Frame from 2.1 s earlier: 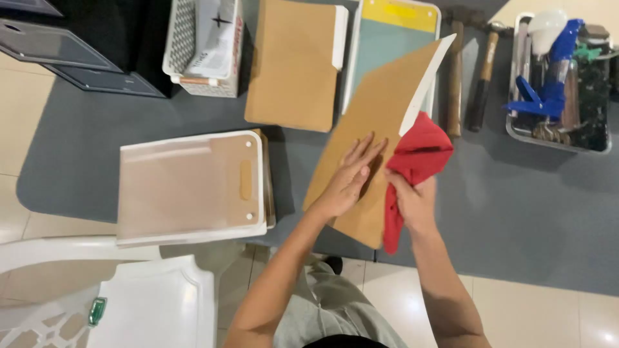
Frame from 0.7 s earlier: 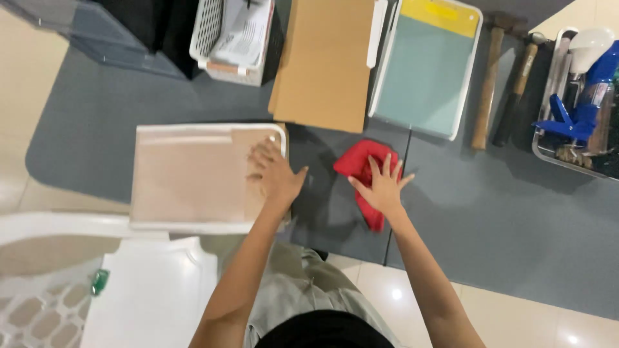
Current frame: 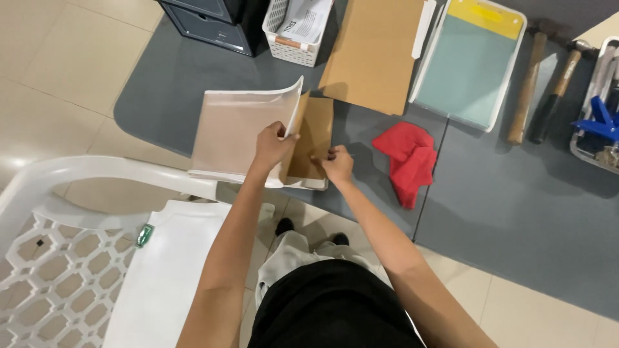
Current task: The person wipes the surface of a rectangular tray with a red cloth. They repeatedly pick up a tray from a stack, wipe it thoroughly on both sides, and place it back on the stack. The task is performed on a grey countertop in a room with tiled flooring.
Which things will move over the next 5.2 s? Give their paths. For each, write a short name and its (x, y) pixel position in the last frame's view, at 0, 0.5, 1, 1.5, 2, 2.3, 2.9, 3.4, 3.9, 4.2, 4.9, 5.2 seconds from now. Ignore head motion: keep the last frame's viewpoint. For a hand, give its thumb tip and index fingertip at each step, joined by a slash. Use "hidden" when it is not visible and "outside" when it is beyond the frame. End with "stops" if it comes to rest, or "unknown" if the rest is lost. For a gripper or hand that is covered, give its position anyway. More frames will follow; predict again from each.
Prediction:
red cloth: (408, 159) (408, 159) (408, 159) (408, 159) (430, 146) (405, 145) (421, 118) (391, 104) (435, 140) (429, 138) (398, 162) (397, 116)
manila folder with white tab: (309, 138) (312, 147) (398, 155) (376, 107) (374, 128) (387, 146) (379, 150) (383, 151) (382, 151) (382, 151) (393, 150) (412, 121)
translucent white-rimmed plastic file tray: (246, 135) (245, 140) (262, 132) (255, 118) (252, 101) stops
left hand: (295, 133)/(285, 136) (301, 140)/(296, 153) (386, 186)/(390, 137) (344, 109)/(347, 99) (340, 123)/(335, 126) (358, 147)/(356, 121) (353, 151)/(352, 128) (354, 149)/(345, 123) (351, 147)/(344, 127) (349, 145)/(348, 129) (363, 143)/(361, 132) (370, 137)/(386, 136)
right hand: (313, 158)/(330, 154) (321, 152)/(326, 158) (467, 161)/(459, 162) (482, 148)/(474, 148) (432, 154)/(435, 153) (398, 158)/(414, 148) (397, 114)/(418, 102) (369, 104)/(380, 88) (411, 135)/(428, 122) (404, 132)/(422, 121) (388, 153)/(400, 145) (388, 119)/(421, 110)

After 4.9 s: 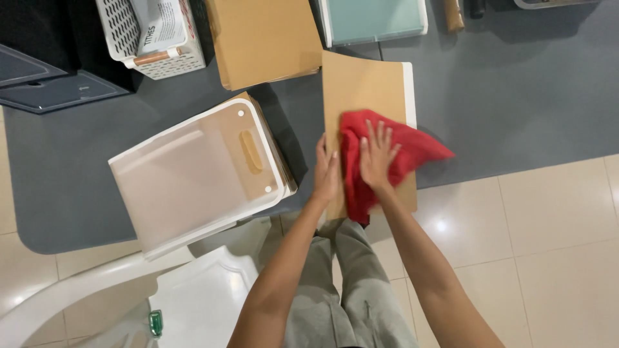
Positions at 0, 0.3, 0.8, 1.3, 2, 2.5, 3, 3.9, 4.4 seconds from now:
red cloth: (383, 153) (363, 133) (435, 151) (396, 166) (366, 106) (419, 118) (380, 176) (471, 159) (414, 136)
manila folder with white tab: (369, 135) (379, 114) (397, 129) (383, 129) (380, 137) (376, 133) (376, 133) (402, 134) (384, 77)
left hand: (335, 151)/(325, 134) (343, 160)/(357, 137) (374, 162)/(362, 131) (358, 171)/(348, 138) (356, 173)/(344, 138) (351, 171)/(341, 136) (334, 172)/(332, 152) (404, 192)/(425, 167) (348, 151)/(352, 145)
right hand: (365, 139)/(372, 121) (352, 130)/(382, 93) (437, 132)/(441, 127) (364, 174)/(378, 141) (339, 123)/(336, 94) (386, 120)/(397, 93) (349, 185)/(358, 157) (494, 148)/(476, 141) (423, 115)/(401, 107)

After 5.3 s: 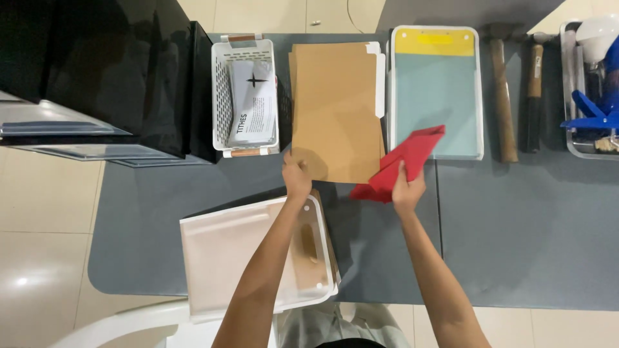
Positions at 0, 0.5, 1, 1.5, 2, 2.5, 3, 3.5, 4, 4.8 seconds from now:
red cloth: (401, 162) (455, 168) (398, 215) (398, 215) (398, 215) (398, 215) (398, 215) (398, 215) hidden hidden
manila folder with white tab: (338, 112) (331, 125) stops
manila folder with white tab: hidden hidden hidden (316, 233) (308, 239) (313, 234) (335, 237) (335, 225) (388, 206) (424, 199)
translucent white-rimmed plastic file tray: (257, 256) (257, 256) (248, 250) (252, 263) (237, 260) (240, 265) (265, 265) (262, 244) (254, 223) (254, 223)
left hand: (305, 162)/(293, 148) (317, 194)/(281, 177) (321, 246)/(302, 235) (305, 260)/(308, 260) (298, 260)/(293, 259) (308, 269)/(301, 265) (317, 263)/(309, 259) (335, 256)/(317, 236) (370, 267)/(350, 220) (395, 244)/(410, 222)
right hand: (401, 161)/(406, 153) (450, 194)/(471, 178) (343, 239)/(336, 232) (328, 254)/(335, 245) (313, 262)/(321, 253) (317, 253)/(323, 251) (352, 249)/(353, 246) (349, 240)/(349, 240) (472, 226)/(470, 224) (395, 214)/(401, 199)

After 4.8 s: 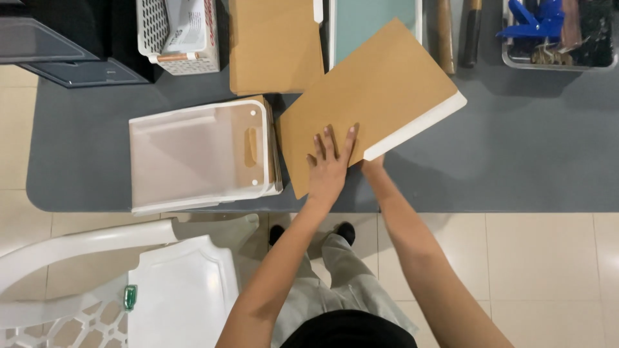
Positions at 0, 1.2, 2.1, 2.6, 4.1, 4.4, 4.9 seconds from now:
red cloth: hidden (397, 125) (386, 96) (352, 93) (395, 168) (381, 144) (409, 176)
manila folder with white tab: (366, 106) (380, 139) (365, 141) (365, 141) (375, 130) (392, 62) (365, 135)
left hand: (338, 158)/(349, 130) (354, 162)/(322, 136) (349, 167)/(328, 133) (346, 179)/(323, 132) (349, 141)/(345, 136) (354, 146)/(374, 141) (345, 146)/(327, 115)
right hand: (352, 142)/(358, 126) (367, 151)/(401, 112) (353, 104)/(368, 81) (325, 102)/(329, 82) (375, 157)/(387, 144) (368, 139)/(393, 114) (412, 153)/(415, 152)

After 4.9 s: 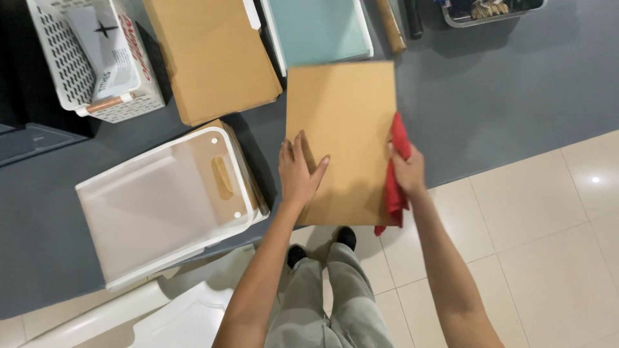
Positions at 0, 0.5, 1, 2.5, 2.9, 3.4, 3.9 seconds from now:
red cloth: (397, 169) (353, 180) (325, 127) (376, 151) (365, 133) (393, 131) (315, 152)
manila folder with white tab: (342, 143) (331, 134) (331, 134) (326, 150) (346, 136) (305, 93) (207, 82)
left hand: (326, 158)/(299, 132) (324, 173)/(297, 148) (331, 172)/(295, 149) (306, 163)/(280, 160) (338, 160)/(325, 136) (282, 133)/(245, 104) (172, 115)/(159, 110)
right hand: (393, 145)/(394, 142) (331, 183)/(333, 154) (297, 123)/(297, 99) (356, 147)/(366, 124) (367, 112)/(364, 109) (358, 91)/(353, 75) (262, 119)/(265, 101)

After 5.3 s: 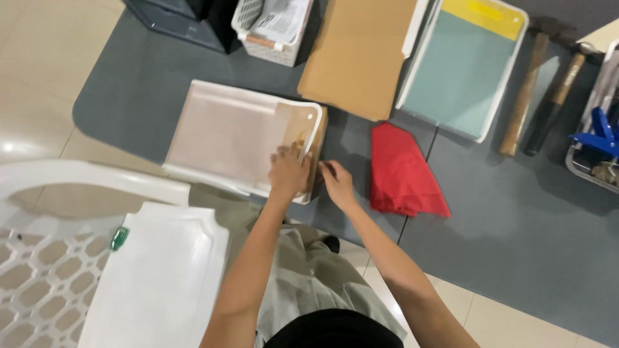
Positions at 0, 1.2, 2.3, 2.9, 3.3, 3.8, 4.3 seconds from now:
red cloth: (404, 176) (404, 176) hidden hidden (390, 161) (495, 225) (396, 193)
manila folder with white tab: hidden (313, 170) (407, 181) (395, 176) (301, 137) (406, 179) (405, 180)
translucent white-rimmed plastic file tray: (244, 141) (209, 163) (282, 150) (277, 118) stops
left hand: (309, 156)/(296, 144) (281, 181)/(276, 170) (338, 178)/(328, 148) (347, 168)/(346, 161) (259, 163)/(257, 156) (359, 198)/(355, 192) (374, 176)/(369, 145)
right hand: (321, 165)/(321, 164) (322, 183)/(324, 186) (475, 219)/(474, 219) (476, 205)/(468, 203) (372, 165)/(397, 148) (501, 224)/(509, 218) (396, 191)/(441, 181)

